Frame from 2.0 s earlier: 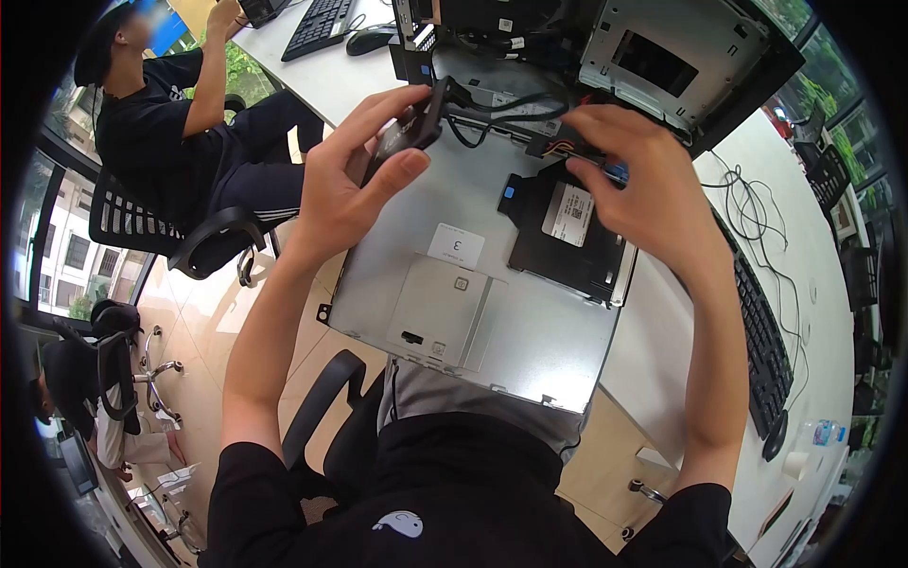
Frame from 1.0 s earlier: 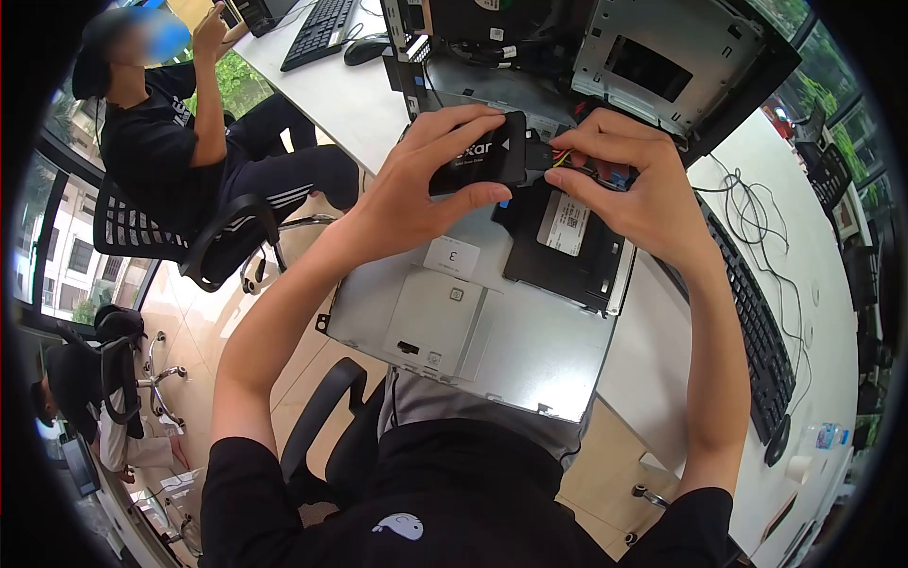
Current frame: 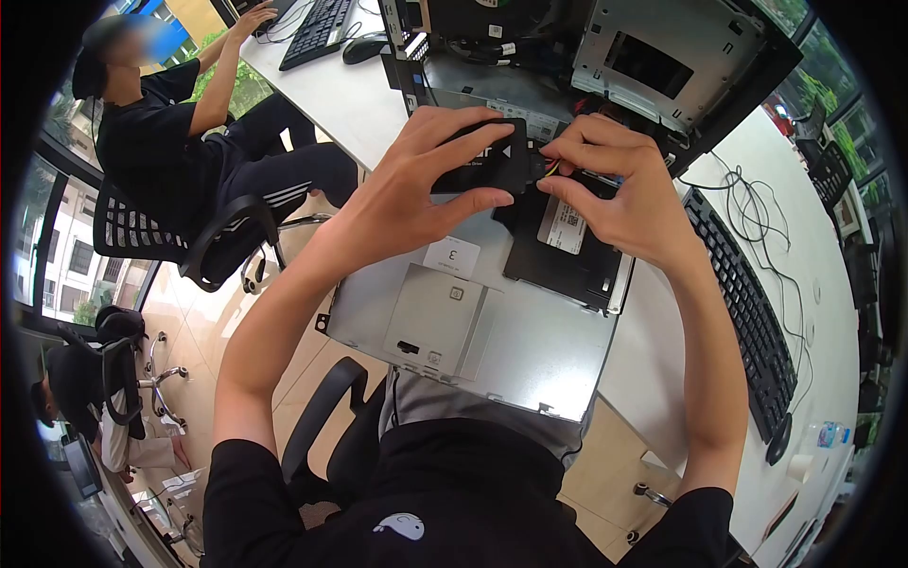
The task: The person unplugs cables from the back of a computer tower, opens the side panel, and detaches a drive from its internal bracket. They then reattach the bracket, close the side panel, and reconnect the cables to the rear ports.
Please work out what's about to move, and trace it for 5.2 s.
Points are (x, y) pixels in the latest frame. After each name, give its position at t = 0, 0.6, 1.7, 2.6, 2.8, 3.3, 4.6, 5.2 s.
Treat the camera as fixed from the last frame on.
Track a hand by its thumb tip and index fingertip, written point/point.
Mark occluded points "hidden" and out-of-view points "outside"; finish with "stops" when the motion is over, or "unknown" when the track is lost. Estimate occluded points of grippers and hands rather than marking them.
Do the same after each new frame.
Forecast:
black Lexar SSD: (485, 159) (480, 99) (497, 84) (501, 87) (495, 92) stops
SATA connector with colored wires: (545, 165) (555, 129) (537, 123) (548, 128) stops
black optical drive with white label: (563, 241) (563, 241) (563, 241) (568, 236) (590, 243) (714, 122) (649, 38) (655, 37)
left hand: (493, 200)/(508, 128) (452, 135)/(488, 109) (493, 124)/(507, 103) (507, 142)/(509, 98) (513, 143)/(520, 92) outside (561, 51)/outside (568, 41)/outside
right hand: (551, 186)/(552, 156) (554, 145)/(560, 115) (566, 148)/(577, 127) (592, 306)/(616, 212) (621, 320)/(637, 204) (723, 238)/(764, 77) (653, 135)/(672, 20) (656, 129)/(686, 20)

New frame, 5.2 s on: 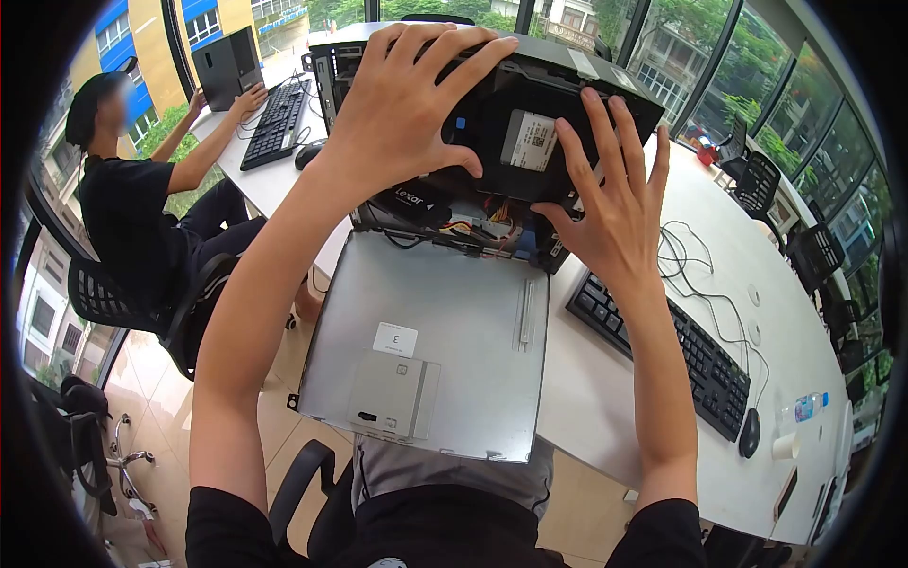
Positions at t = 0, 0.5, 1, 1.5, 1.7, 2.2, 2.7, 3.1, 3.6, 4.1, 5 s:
black optical drive with white label: (531, 142) (550, 145) (555, 147) (548, 150) (548, 150) (548, 150) (548, 150) (548, 150) (548, 150) (548, 150) hidden
computer side panel: (428, 342) (428, 342) (428, 342) (428, 342) (428, 342) (428, 342) (429, 344) (429, 345) (466, 270) (450, 200) (454, 177)
black computer tower: (480, 142) (483, 145) (484, 150) (481, 163) stops
left hand: (467, 157)/(513, 44) (488, 160)/(525, 46) (491, 154)/(514, 42) (432, 220)/(449, 172) (412, 252)/(428, 215) (405, 430)/(427, 376) (366, 426)/(392, 412) (362, 415)/(385, 401) (364, 289)/(361, 239) (245, 120)/(273, 62) (298, 110)/(313, 121)
right hand: (547, 212)/(551, 123) (642, 140)/(659, 113) (650, 143)/(632, 126) (683, 135)/(676, 113) (693, 141)/(682, 119) (607, 192)/(597, 177) (600, 212)/(592, 204) (645, 200)/(635, 199) (629, 317)/(630, 269) (640, 197)/(631, 164) (623, 146)/(630, 126)

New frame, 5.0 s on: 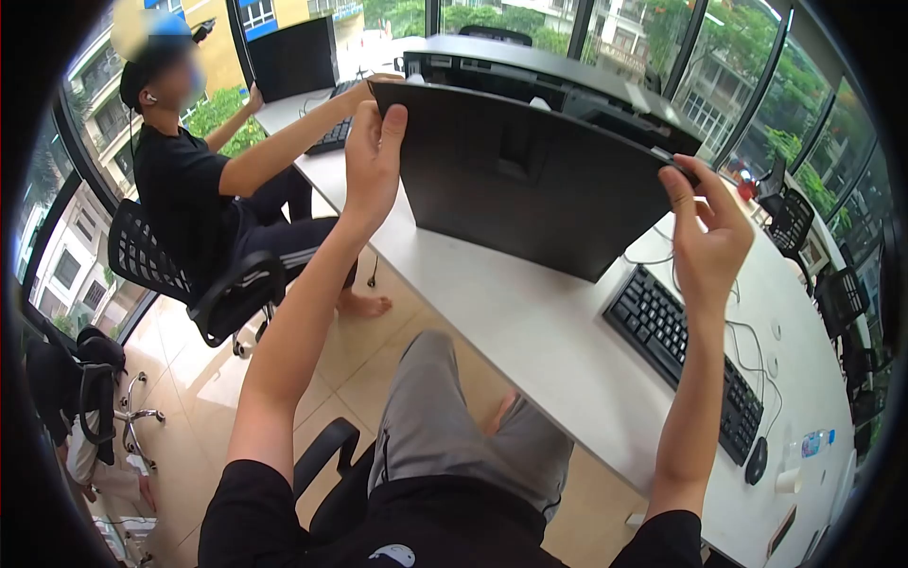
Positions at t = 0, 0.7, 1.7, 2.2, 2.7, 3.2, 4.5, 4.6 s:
computer side panel: (518, 185) (527, 172) (526, 174) (537, 181) hidden hidden hidden hidden
black computer tower: (546, 82) (544, 119) (538, 139) (551, 164) (506, 197) (484, 179) (489, 179) (494, 180)
black power cord: hidden hidden hidden hidden (600, 201) (600, 201) (580, 206) (599, 190)
left hand: (395, 105)/(401, 118) (428, 61)/(436, 52) (433, 59)/(439, 66) (462, 139)/(401, 109) (431, 170)/(420, 153) (466, 168)/(442, 131) (523, 108)/(526, 38) (521, 107)/(525, 35)
right hand: (665, 172)/(673, 156) (663, 124)/(663, 124) (644, 127)/(652, 129) (641, 150)/(643, 142) (564, 348)/(641, 247) (485, 397)/(490, 326) (572, 213)/(567, 211) (581, 222)/(575, 222)

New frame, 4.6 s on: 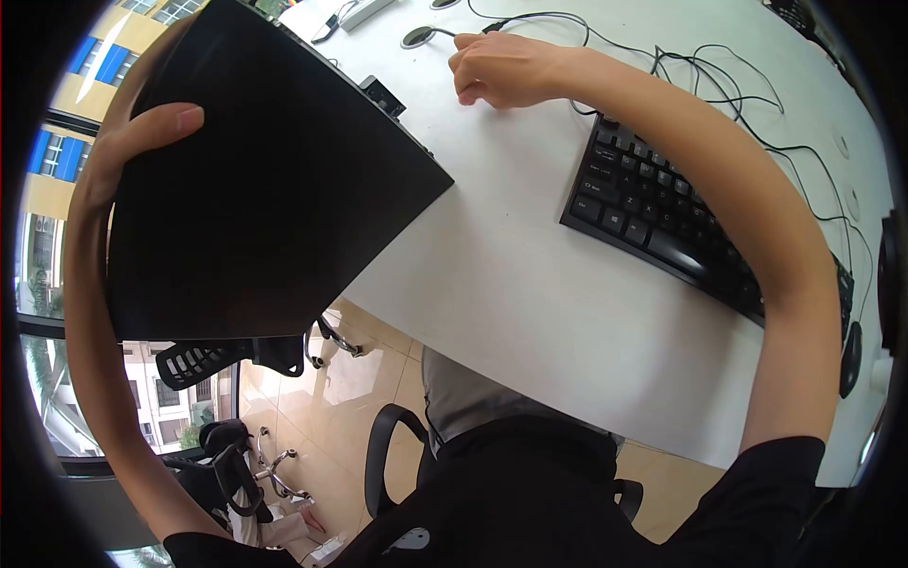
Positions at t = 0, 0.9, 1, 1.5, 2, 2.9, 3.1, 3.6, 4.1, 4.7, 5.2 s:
black computer tower: (267, 185) (275, 152) (273, 153) (266, 161) (268, 147) (259, 140) (265, 140) (270, 135) (271, 134) (260, 143) (256, 145)
black power cord: (454, 51) (443, 113) (451, 130) (444, 123) (454, 55) (447, 76) stops
black keyboard USB cable: (579, 26) (579, 26) (579, 26) (579, 26) (579, 26) (585, 103) (565, 81) (547, 110) (557, 120) (531, 65) (531, 65)
thin black mouse USB cable: (712, 82) (712, 82) (712, 82) (712, 82) (712, 82) (712, 82) (712, 82) (712, 82) (712, 82) (712, 82) (692, 68)
left hand: (182, 131)/(181, 27) (187, 108)/outside (189, 105)/outside (158, 123)/(178, 44) (176, 110)/(212, 18) (174, 123)/outside (170, 117)/(212, 4) (176, 108)/outside (174, 113)/outside (168, 127)/outside (177, 130)/(212, 1)
right hand: (486, 95)/(481, 99) (464, 125)/(474, 124) (476, 146)/(492, 141) (472, 136)/(479, 137) (468, 148)/(456, 149) (490, 20)/(485, 16) (449, 0)/outside (403, 60)/(408, 64) (408, 68)/(395, 76) outside outside

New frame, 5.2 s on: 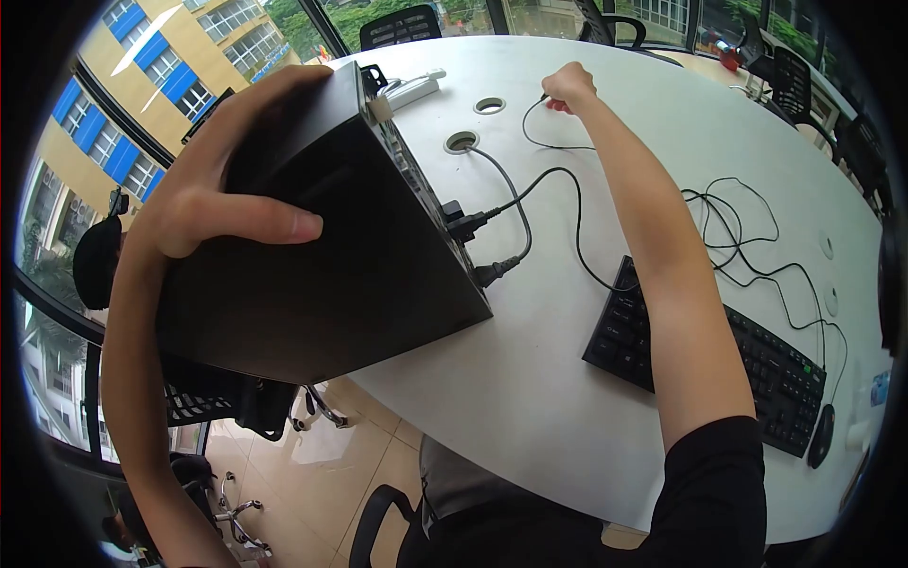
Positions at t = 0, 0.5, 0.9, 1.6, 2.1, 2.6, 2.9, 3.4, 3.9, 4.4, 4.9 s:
black computer tower: (326, 248) (329, 248) (332, 243) (340, 243) (340, 242) (339, 242) (328, 256) (311, 272) (315, 263) (418, 217) (409, 260)
thin black mouse USB cable: (702, 206) (679, 214) (717, 233) (686, 226) (685, 226) (686, 222) (695, 227) (692, 273) stops
left hand: (275, 236)/(313, 77) (277, 229)/(328, 78) (274, 228)/(324, 78) (276, 222)/(315, 73) (272, 222)/(315, 74) (278, 222)/(320, 74) (280, 227)/(321, 75) (148, 379)/(131, 331) (246, 360)/(261, 319) (410, 387)/(319, 361) (455, 403)/(336, 364)
right hand: (542, 81)/(552, 90) outside (531, 226)/(525, 199) (503, 231)/(487, 237) (501, 229)/(485, 242) (492, 234)/(473, 240) (488, 235)/(478, 230) (557, 332)/(547, 306) (479, 304)/(494, 293) (550, 189)/(542, 192) (566, 206)/(569, 174)

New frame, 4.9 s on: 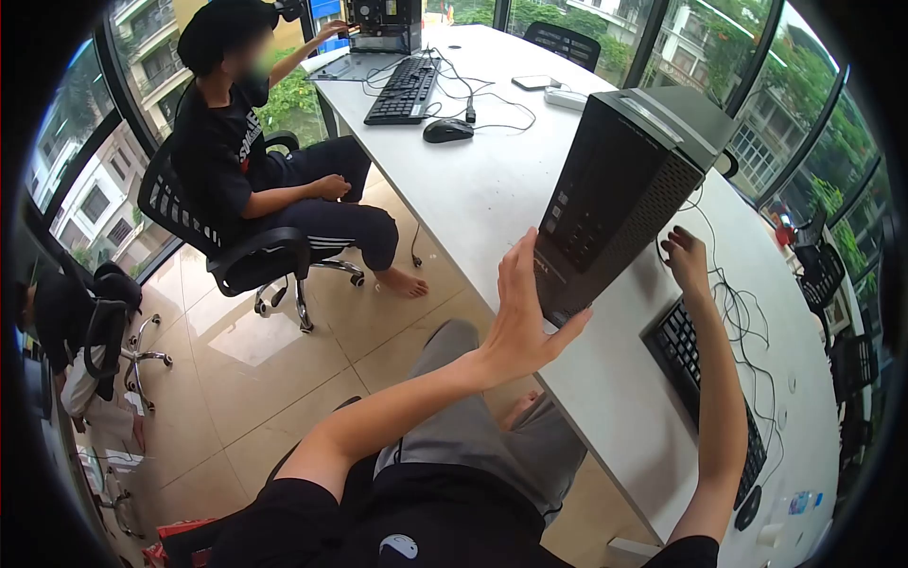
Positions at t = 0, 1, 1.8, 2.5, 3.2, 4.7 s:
black computer tower: (624, 199) (622, 200) (622, 200) (623, 199) (620, 200) (599, 189)
right hand: (666, 243)/(672, 226) (607, 347)/(613, 323) (607, 352)/(616, 322) (606, 353)/(616, 322) (605, 354)/(612, 323) (612, 360)/(621, 336)

